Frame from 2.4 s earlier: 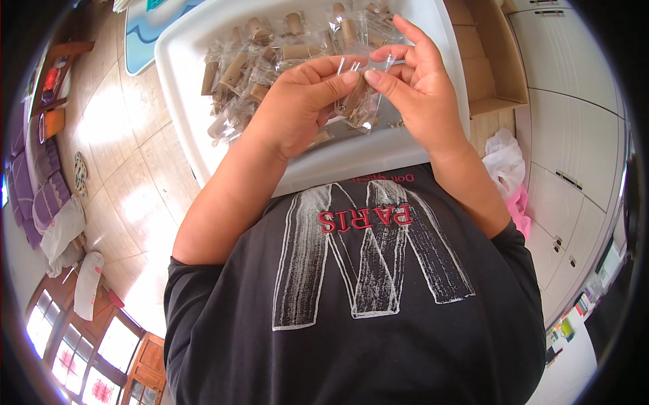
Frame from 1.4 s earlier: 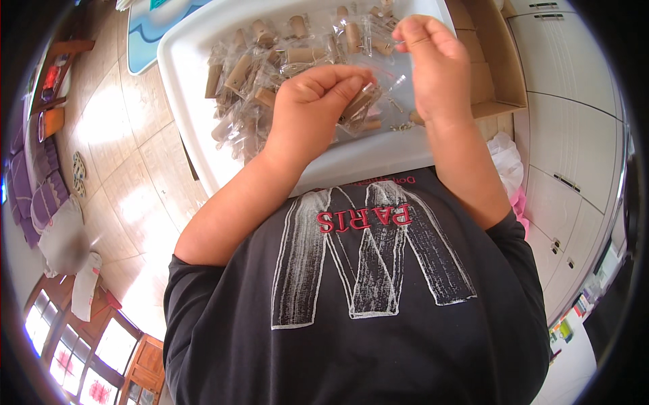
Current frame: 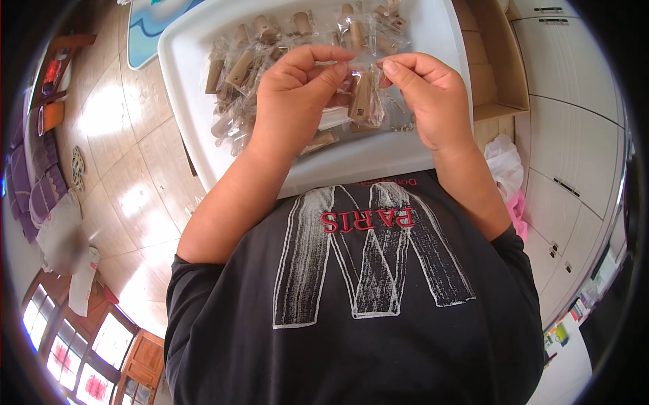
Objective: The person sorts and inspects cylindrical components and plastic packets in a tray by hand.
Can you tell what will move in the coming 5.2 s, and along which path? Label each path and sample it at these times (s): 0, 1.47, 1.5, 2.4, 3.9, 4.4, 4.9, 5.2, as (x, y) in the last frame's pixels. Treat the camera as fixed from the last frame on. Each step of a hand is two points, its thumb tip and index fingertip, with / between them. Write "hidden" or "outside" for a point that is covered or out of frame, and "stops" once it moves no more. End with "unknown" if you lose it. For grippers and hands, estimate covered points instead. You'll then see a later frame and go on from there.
brown cylinder in a clear bag: (363, 97) (394, 57) stops
brown cylindrical component: hidden (419, 117) (416, 109) (385, 96) (390, 81) (402, 69) (429, 48) (428, 51)
small clear hardware packet: (403, 128) hidden hidden (381, 73) hidden hidden (403, 68) (401, 72)
left hand: (342, 63)/(348, 62) (410, 113)/(411, 101) (411, 106)/(413, 96) (358, 43)/(373, 62) (385, 95)/(385, 68) (376, 66)/(370, 52) (329, 107)/(320, 98) (315, 93)/(314, 84)
right hand: (390, 64)/(381, 64) (434, 79)/(430, 65) (430, 85)/(427, 69) (408, 78)/(401, 71) (406, 91)/(405, 72) (416, 72)/(411, 61) (457, 59)/(436, 38) (455, 57)/(434, 40)

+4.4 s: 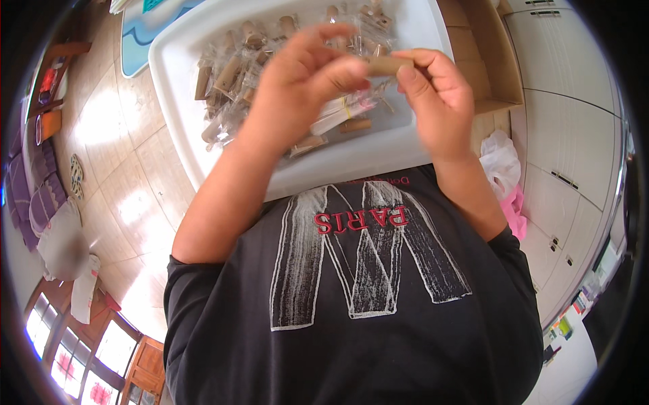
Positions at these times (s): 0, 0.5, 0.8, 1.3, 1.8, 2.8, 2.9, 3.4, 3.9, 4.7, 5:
brown cylindrical component: (387, 67) (414, 44) (413, 47) (373, 74) (368, 95) (362, 58) (363, 63) (400, 53) (403, 53) (377, 63) (391, 53)
small clear hardware packet: hidden (388, 66) (386, 70) hidden hidden hidden (370, 79) (383, 68) (389, 67) (364, 84) (376, 71)
small clear plastic bag: hidden hidden hidden hidden hidden hidden hidden hidden (358, 69) (353, 108) (346, 85)
left hand: (359, 65)/(355, 51) (319, 108)/(310, 99) (304, 95)/(303, 86) (370, 96)/(357, 64) (364, 103)/(363, 83) (345, 67)/(343, 58) (346, 72)/(344, 61) (330, 98)/(310, 78) (346, 79)/(338, 80) (344, 86)/(344, 84) (328, 69)/(325, 72)
right hand: (401, 68)/(396, 58) (443, 53)/(421, 34) (441, 51)/(419, 36) (395, 75)/(379, 61) (368, 108)/(370, 91) (389, 73)/(387, 47) (388, 74)/(386, 47) (414, 64)/(410, 49) (422, 64)/(415, 48) (392, 72)/(384, 51) (400, 68)/(402, 46)

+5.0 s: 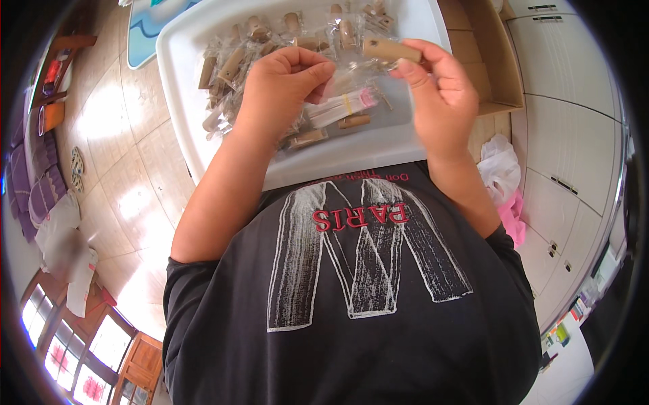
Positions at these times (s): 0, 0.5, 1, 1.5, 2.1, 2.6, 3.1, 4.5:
brown cylindrical component: (391, 51) (428, 44) (378, 93) (402, 39) (424, 39) (397, 49) (390, 58) (349, 89)
small clear hardware packet: (377, 67) (407, 52) (361, 122) (387, 57) (404, 47) (382, 64) (380, 71) (356, 106)
small clear plastic bag: (347, 81) (352, 71) (342, 87) (355, 70) (346, 57) (349, 62) (358, 59) (347, 100)
left hand: (331, 64)/(327, 68) (326, 60)/(324, 69) (330, 75)/(358, 82) (339, 69)/(338, 64) (324, 56)/(322, 65) (336, 64)/(330, 66) (340, 75)/(338, 65) (359, 82)/(354, 60)
right hand: (400, 65)/(403, 44) (434, 57)/(443, 41) (399, 95)/(388, 67) (424, 50)/(415, 35) (429, 54)/(440, 37) (410, 61)/(412, 39) (409, 60)/(403, 46) (377, 75)/(376, 65)

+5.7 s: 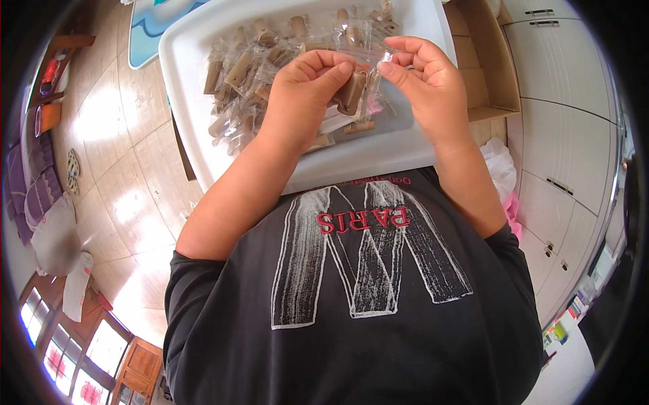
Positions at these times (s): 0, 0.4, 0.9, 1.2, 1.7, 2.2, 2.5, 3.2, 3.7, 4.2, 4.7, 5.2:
brown cylindrical component: (352, 91) (348, 91) (348, 90) (348, 90) (346, 93) (355, 98) (345, 89) (353, 88) (356, 92) (359, 87) (403, 42) (403, 42)
brown cylindrical component: (359, 128) (359, 128) (359, 128) (359, 128) (359, 128) (359, 128) (359, 128) (359, 128) (359, 128) (359, 128) (359, 128) (368, 115)
small clear plastic bag: (361, 87) (357, 87) (355, 87) (355, 87) (353, 91) (360, 102) (353, 88) (359, 87) (360, 92) (363, 88) (404, 43) (404, 43)
left hand: (347, 62)/(355, 58) (343, 61)/(353, 54) (343, 61)/(354, 52) (342, 59)/(354, 51) (340, 61)/(352, 56) (353, 70)/(363, 63) (338, 60)/(349, 53) (338, 59)/(342, 56) (332, 62)/(340, 63) (336, 61)/(339, 56) (363, 117)/(364, 108) (361, 124)/(360, 105)
right hand: (383, 67)/(386, 46) (390, 65)/(392, 53) (375, 76)/(375, 61) (375, 74)/(378, 65) (375, 74)/(377, 69) (358, 52)/(362, 50) (441, 22)/(427, 20) (378, 60)/(373, 63) (386, 59)/(380, 64) (381, 61)/(378, 66) (440, 43)/(442, 33) (436, 61)/(432, 56)

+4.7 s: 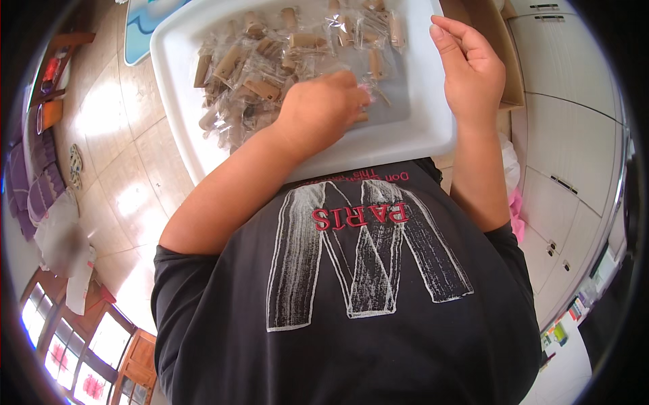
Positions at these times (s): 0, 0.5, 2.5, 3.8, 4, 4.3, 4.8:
brown cylindrical component: (358, 118) (359, 105) (414, 26) (364, 60) (363, 72) (365, 77) (329, 89)
small clear plastic bag: hidden hidden (340, 77) (327, 76) (328, 87) (333, 94) (334, 91)
small clear hardware packet: (382, 96) hidden (402, 38) hidden hidden hidden hidden
left hand: (355, 108)/(357, 99) (351, 115)/(351, 95) (328, 108)/(336, 96) (332, 68)/(325, 62) (340, 88)/(333, 79) (348, 90)/(340, 82) (339, 64)/(343, 62)
right hand: (433, 29)/(435, 19) (428, 47)/(424, 42) (427, 42)/(427, 26) (378, 71)/(378, 54) (379, 77)/(375, 61) (380, 79)/(372, 67) (355, 76)/(356, 68)

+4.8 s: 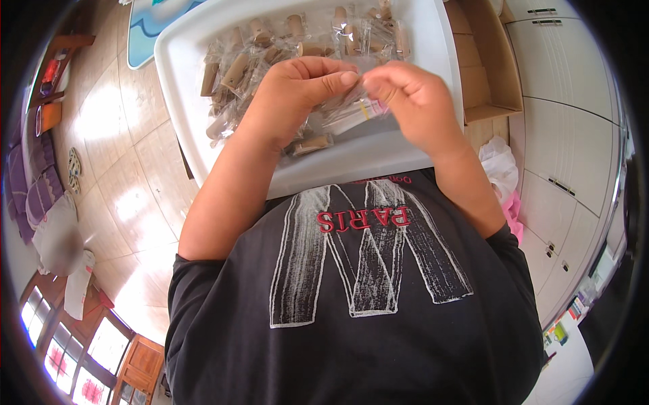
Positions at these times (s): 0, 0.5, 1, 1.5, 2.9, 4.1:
brown cylindrical component: (340, 98) (345, 92) (356, 103) (347, 91) (460, 50) (338, 97)
small clear plastic bag: (344, 100) (353, 91) (364, 100) (357, 86) (460, 44) (341, 100)
small clear hardware packet: hidden hidden hidden (365, 92) (466, 66) hidden
banded bundle of clear bags with pink ends: (358, 114) (358, 114) (358, 114) (358, 114) (363, 110) (99, 10)
left hand: (350, 74)/(352, 72) (346, 62)/(353, 60) (360, 77)/(368, 72) (335, 58)/(343, 56) (349, 117)/(340, 97) (101, 13)/(105, 16)
right hand: (366, 86)/(366, 78) (375, 77)/(376, 64) (392, 40)/(388, 44) (375, 59)/(375, 65) (491, 51)/(484, 43) (478, 190)/(480, 194)

